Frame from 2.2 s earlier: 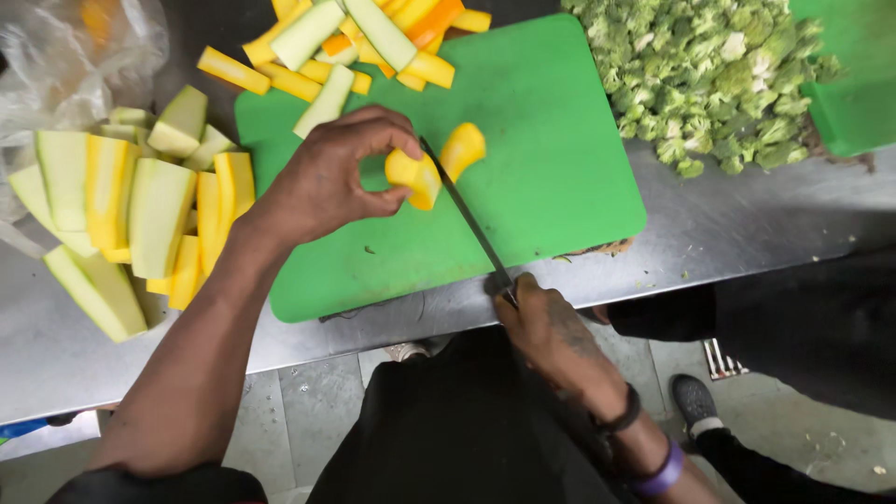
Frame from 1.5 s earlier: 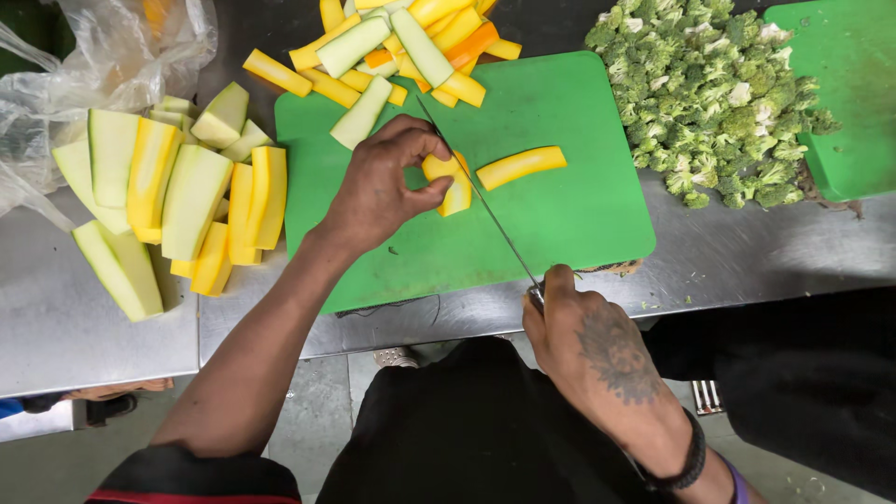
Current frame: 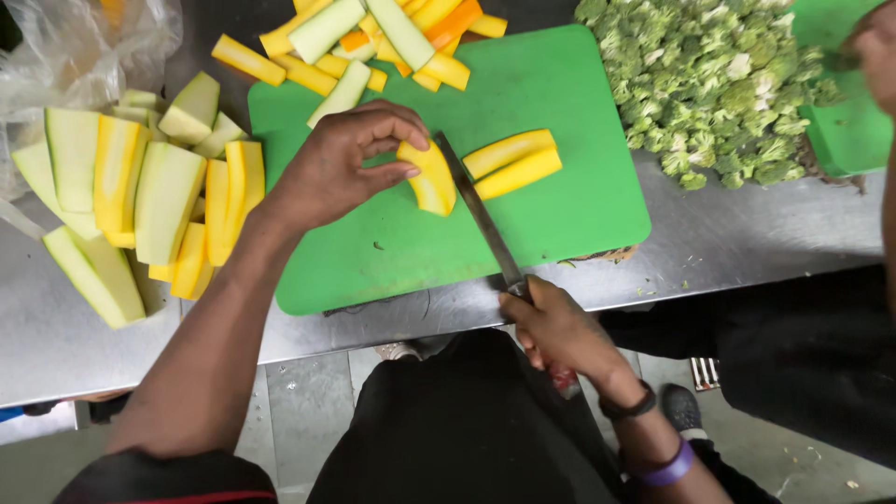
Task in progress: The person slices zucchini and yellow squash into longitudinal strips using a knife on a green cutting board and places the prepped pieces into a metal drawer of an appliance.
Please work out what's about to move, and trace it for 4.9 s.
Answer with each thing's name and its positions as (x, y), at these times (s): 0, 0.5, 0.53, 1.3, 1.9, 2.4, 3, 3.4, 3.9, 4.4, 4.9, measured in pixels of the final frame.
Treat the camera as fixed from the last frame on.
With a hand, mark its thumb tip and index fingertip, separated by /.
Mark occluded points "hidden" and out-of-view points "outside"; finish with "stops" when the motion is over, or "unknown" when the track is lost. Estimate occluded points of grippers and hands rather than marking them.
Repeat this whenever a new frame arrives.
long kitchen knife: (496, 244) (498, 217) (496, 217) (450, 184) (465, 238) (502, 225) (460, 207) (447, 196) (455, 228) (458, 219) (455, 236)
large yellow squash piece: (428, 176) (429, 175) (428, 175) (419, 174) (421, 178) (418, 176) (415, 177) (417, 174) (414, 173) stops
right hand: (504, 297)/(519, 316) (521, 289)/(543, 299) (518, 289)/(542, 295) (465, 243)/(492, 248) (479, 301)/(501, 303) (509, 282)/(531, 280) (466, 257)/(494, 270) (453, 250)/(477, 256) (465, 277)/(489, 275) (468, 272)/(487, 277) (473, 290)/(492, 264)

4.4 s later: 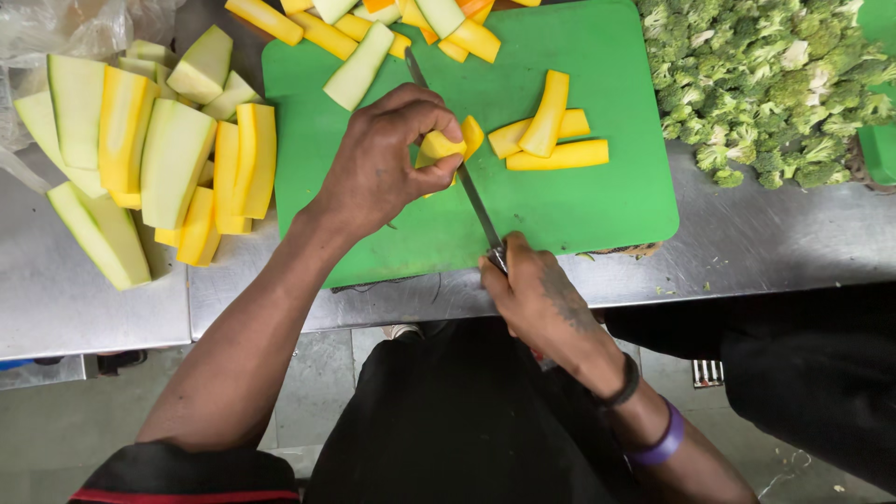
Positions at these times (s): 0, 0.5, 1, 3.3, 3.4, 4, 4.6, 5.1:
long kitchen knife: (479, 209) (475, 227) (584, 199) (669, 128) (666, 141) (683, 148) (627, 131) (545, 201)
large yellow squash piece: (438, 154) (434, 152) (375, 194) hidden hidden hidden (239, 134) (239, 134)
left hand: (453, 162)/(449, 134) (451, 164)/(446, 135) (344, 230)/(350, 187) (263, 94)/(173, 40) (291, 56)/outside outside (507, 156)/(501, 91) (496, 150)/(493, 107)
right hand: (486, 265)/(504, 271) (489, 284)/(511, 259) (581, 259)/(585, 265) (639, 194)/(642, 188) (640, 196)/(644, 189) (662, 176)/(656, 180) (609, 198)/(611, 215) (558, 278)/(583, 272)

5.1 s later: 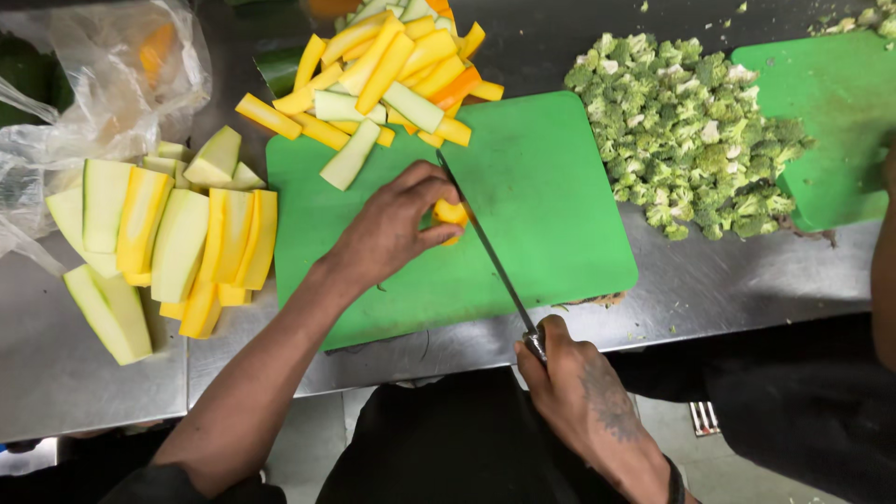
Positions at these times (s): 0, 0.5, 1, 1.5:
long kitchen knife: (504, 277) (486, 260) (482, 270) (488, 295)
right hand: (522, 348)/(544, 341) (496, 326)/(518, 334) (489, 321)/(509, 325) (503, 349)/(523, 345)

